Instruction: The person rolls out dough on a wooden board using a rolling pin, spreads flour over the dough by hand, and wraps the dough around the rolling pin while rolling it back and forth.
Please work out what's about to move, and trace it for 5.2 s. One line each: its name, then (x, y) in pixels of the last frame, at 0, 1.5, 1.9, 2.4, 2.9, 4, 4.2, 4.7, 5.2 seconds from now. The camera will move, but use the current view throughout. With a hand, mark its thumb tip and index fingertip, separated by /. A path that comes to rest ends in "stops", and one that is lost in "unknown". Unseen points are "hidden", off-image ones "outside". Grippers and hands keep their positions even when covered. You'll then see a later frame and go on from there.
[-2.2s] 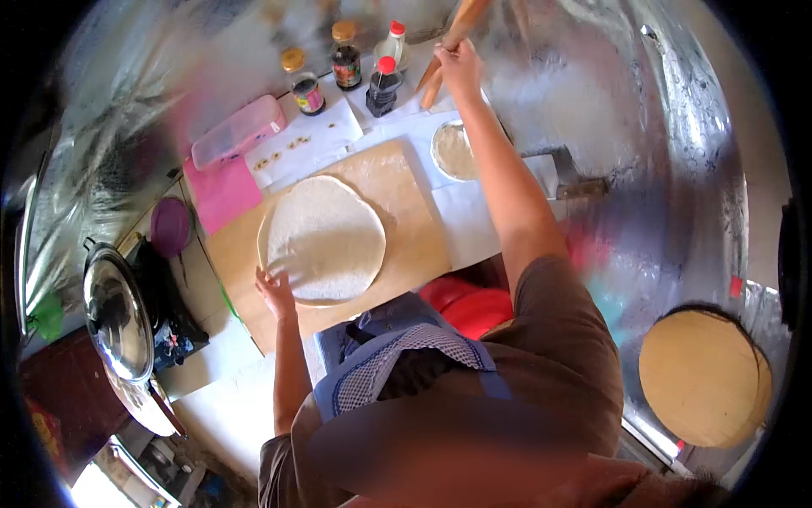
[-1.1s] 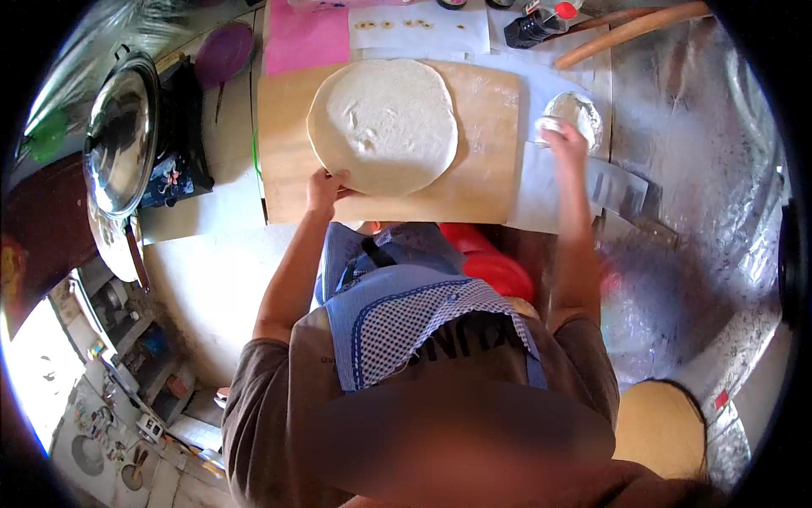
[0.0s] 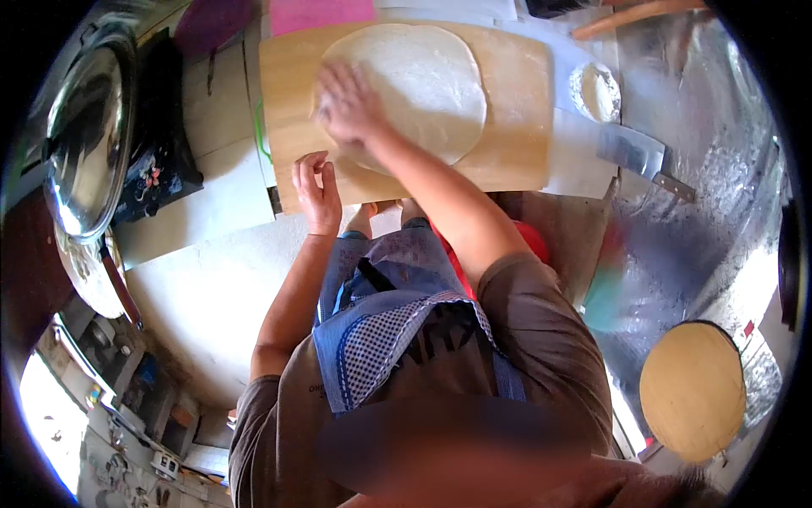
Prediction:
round sheet of dough: (403, 99) (392, 109) (391, 105) (393, 98) (392, 100) (397, 93) (401, 91) (402, 86) (411, 115)
wooden rolling pin: (637, 14) (637, 14) (637, 14) (637, 14) (637, 11) (401, 143) (398, 143) (396, 131) (408, 177)
left hand: (327, 163)/(324, 157) (422, 61)/(413, 28) (329, 126)/(311, 101) (400, 66)/(423, 63) (332, 175)/(312, 174) (379, 158)/(382, 163) (378, 150)/(384, 153) (391, 144)/(399, 119) (411, 192)/(412, 154)
right hand: (314, 111)/(316, 74) (431, 62)/(447, 33) (329, 121)/(314, 93) (430, 88)/(431, 52) (622, 3)/(624, 4) (428, 158)/(425, 137) (428, 161)/(427, 148) (417, 138)/(415, 122) (421, 187)/(419, 159)

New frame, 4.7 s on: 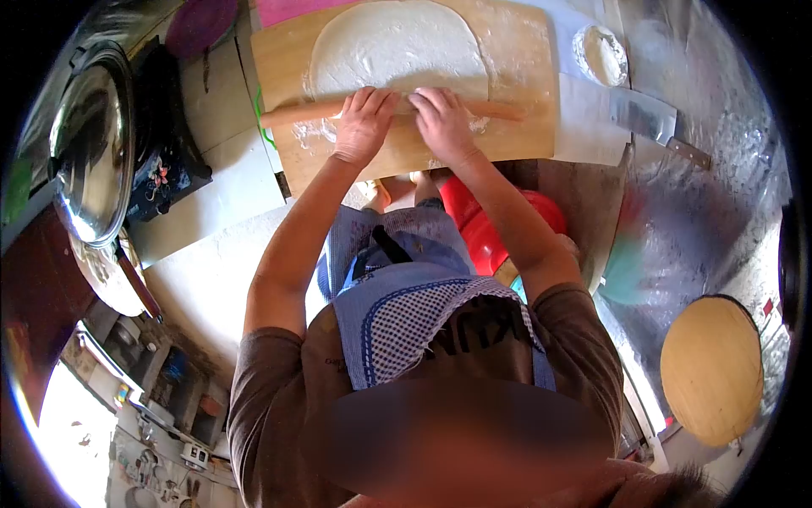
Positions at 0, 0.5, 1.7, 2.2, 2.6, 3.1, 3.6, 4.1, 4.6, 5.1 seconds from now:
round sheet of dough: (398, 61) (411, 89) (405, 62) (398, 46) (414, 93) (419, 46) (416, 27) (431, 124) (431, 110) (425, 57)
wooden rolling pin: (395, 105) (411, 151) (406, 61) (401, 42) (417, 95) (424, 44) (420, 24) (432, 123) (431, 108) (425, 56)
left hand: (392, 119)/(397, 94) (418, 166)/(415, 127) (401, 33)/(381, 4) (360, 13)/outside (382, 114)/(386, 91) (356, 17)/outside (402, 64)/(400, 30) (412, 150)/(405, 111) (405, 120)/(392, 79) (422, 108)/(405, 64)
right hand: (418, 111)/(413, 95) (427, 159)/(422, 131) (404, 28)/(415, 0) outside (450, 108)/(442, 84) (466, 9)/outside (439, 42)/(442, 15) (456, 137)/(459, 101) (454, 119)/(458, 84) (461, 83)/(473, 44)

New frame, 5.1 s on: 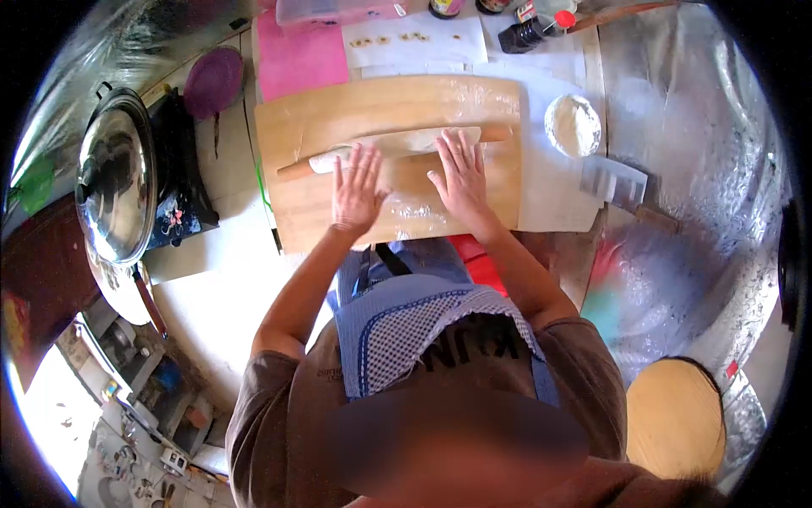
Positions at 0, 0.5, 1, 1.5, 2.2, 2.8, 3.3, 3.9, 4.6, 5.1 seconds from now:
round sheet of dough: (396, 144) (394, 135) (401, 109) (392, 133) (399, 185) (396, 159) (395, 165) (399, 156) stops
wooden rolling pin: (395, 144) (394, 135) (394, 110) (392, 133) (399, 187) (395, 167) (395, 182) stops
left hand: (391, 190)/(378, 151) (380, 141)/(360, 109) (350, 106)/(337, 75) (421, 213)/(407, 177) (358, 198)/(360, 178) (365, 182)/(346, 146) (370, 200)/(353, 164) (391, 187)/(384, 152) (363, 192)/(342, 158) (351, 191)/(337, 160)
right hand: (425, 169)/(437, 133) (413, 143)/(418, 112) (436, 90)/(443, 62) (440, 171)/(456, 149) (442, 193)/(438, 173) (436, 170)/(448, 137) (427, 189)/(440, 154) (421, 136)/(430, 113) (422, 190)/(426, 161) (439, 170)/(444, 142)

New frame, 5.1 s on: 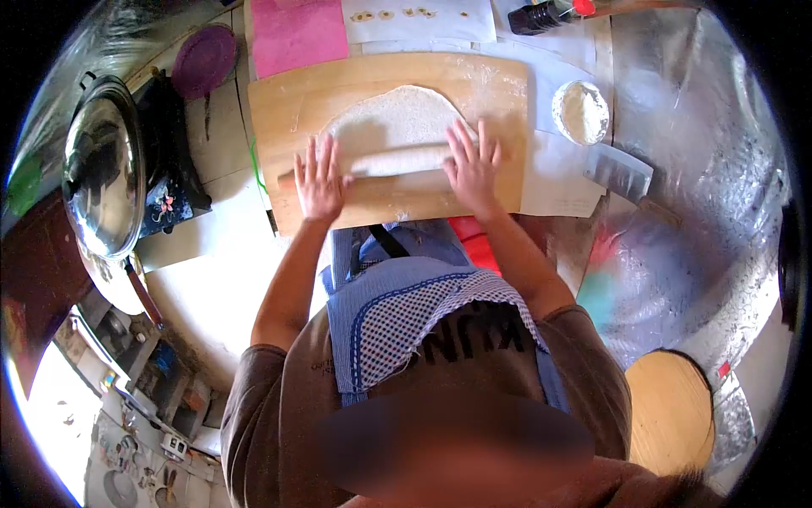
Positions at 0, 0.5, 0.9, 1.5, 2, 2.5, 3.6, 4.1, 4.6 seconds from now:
round sheet of dough: (397, 135) (398, 154) (400, 153) (402, 153) (404, 120) (401, 109) (403, 122) (403, 120) (407, 114)
wooden rolling pin: (397, 160) (397, 159) (397, 153) (402, 153) (404, 120) (400, 109) (401, 122) (401, 120) (404, 115)
left hand: (351, 171)/(336, 140) (361, 169)/(363, 152) (387, 128)/(376, 93) (412, 147)/(390, 108) (384, 135)/(366, 95) (375, 75)/(339, 49) (369, 126)/(358, 108) (371, 129)/(365, 110) (392, 114)/(398, 101)
right hand: (443, 151)/(449, 122) (435, 171)/(426, 146) (415, 130)/(426, 98) (401, 148)/(410, 118) (428, 136)/(440, 100) (421, 75)/(445, 46) (439, 115)/(439, 109) (439, 126)/(440, 109) (435, 108)/(437, 99)

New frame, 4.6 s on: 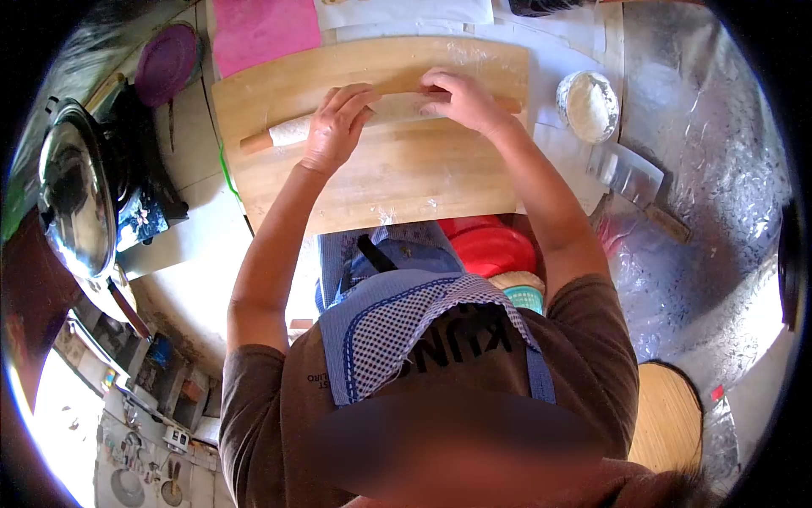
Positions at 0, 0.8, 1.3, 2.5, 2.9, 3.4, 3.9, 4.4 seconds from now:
round sheet of dough: (387, 109) (383, 108) (391, 103) (388, 147) (385, 130) (385, 123) (387, 139) (393, 136)
wooden rolling pin: (383, 110) (380, 111) (384, 112) (390, 190) (386, 164) (387, 153) (390, 178) (393, 176)
left hand: (369, 111)/(375, 96) (372, 82)/(370, 80) (373, 98)/(374, 91) (380, 199)/(366, 163) (340, 148)/(309, 114) (311, 128)/(280, 99) (368, 178)/(349, 139) (341, 175)/(318, 142)
right hand: (420, 102)/(423, 90) (394, 101)/(397, 84) (386, 64)/(391, 61) (408, 208)/(410, 174) (429, 128)/(451, 90) (458, 104)/(477, 72) (440, 170)/(447, 137) (454, 162)/(463, 129)

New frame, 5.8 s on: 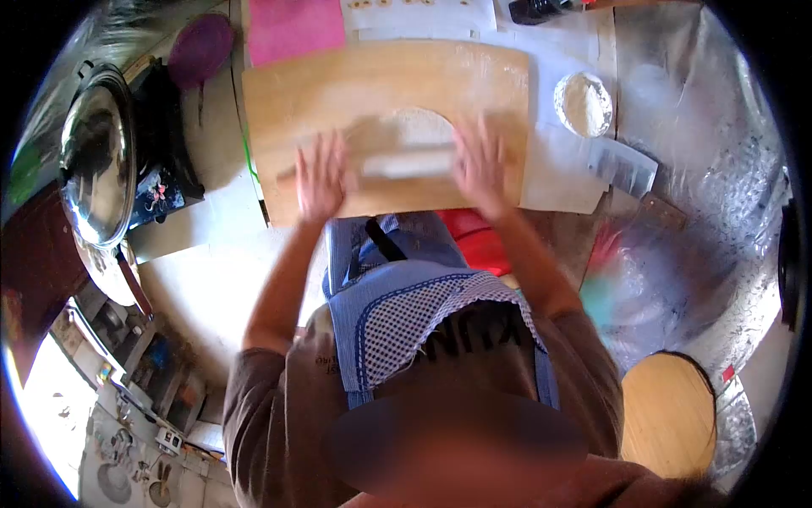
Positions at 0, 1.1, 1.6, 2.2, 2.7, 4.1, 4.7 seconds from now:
round sheet of dough: (401, 146) (399, 121) (398, 115) (400, 111) (388, 97) (395, 157) (392, 141)
wooden rolling pin: (401, 164) (402, 177) (400, 164) (401, 156) (388, 124) (394, 116) (390, 66)
left hand: (348, 172)/(344, 141) (389, 223)/(372, 184) (370, 179)/(352, 145) (351, 164)/(334, 132) (321, 150)/(310, 124) (378, 221)/(384, 211) (381, 226)/(383, 220)
right hand: (447, 159)/(458, 128) (428, 211)/(435, 175) (432, 173)/(438, 140) (454, 151)/(461, 121) (453, 131)/(451, 103) (390, 117)/(383, 81) (406, 75)/(400, 50)

